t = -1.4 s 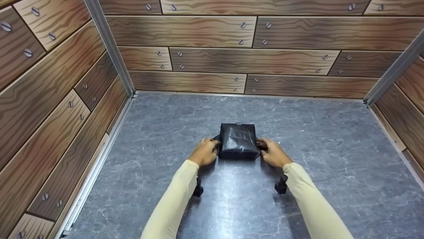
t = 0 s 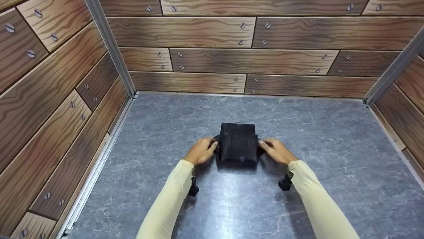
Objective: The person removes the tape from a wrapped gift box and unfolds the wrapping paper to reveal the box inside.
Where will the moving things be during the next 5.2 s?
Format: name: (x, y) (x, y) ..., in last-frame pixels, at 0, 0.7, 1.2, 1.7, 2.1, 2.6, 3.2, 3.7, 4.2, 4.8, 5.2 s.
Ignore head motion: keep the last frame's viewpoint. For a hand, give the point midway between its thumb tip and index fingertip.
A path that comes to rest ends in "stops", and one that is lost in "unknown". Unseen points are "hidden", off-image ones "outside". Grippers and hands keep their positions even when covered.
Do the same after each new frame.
black wrapping paper: (238, 143) (238, 150) (239, 157) (239, 163) (239, 165) (239, 166) (239, 166) (240, 165) (240, 163) (239, 160) (240, 159)
left hand: (223, 146) (220, 158) (218, 158) (220, 171) (220, 169) (222, 167) (223, 165) (223, 163) (223, 162) (224, 160) (224, 154)
right hand: (264, 146) (266, 155) (266, 154) (267, 167) (267, 168) (268, 168) (263, 164) (264, 162) (263, 161) (261, 154) (260, 151)

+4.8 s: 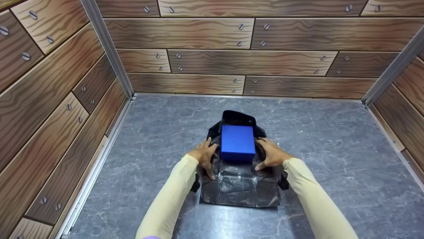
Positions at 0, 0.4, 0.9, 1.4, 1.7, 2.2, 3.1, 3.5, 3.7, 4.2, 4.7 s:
left hand: (223, 163) (223, 156) (226, 151) (227, 150) (225, 152) (225, 143) (224, 140) (224, 141) (224, 141) (224, 151) (221, 167)
right hand: (260, 156) (259, 153) (260, 152) (259, 152) (259, 153) (260, 144) (259, 137) (259, 139) (260, 138) (261, 141) (264, 164)

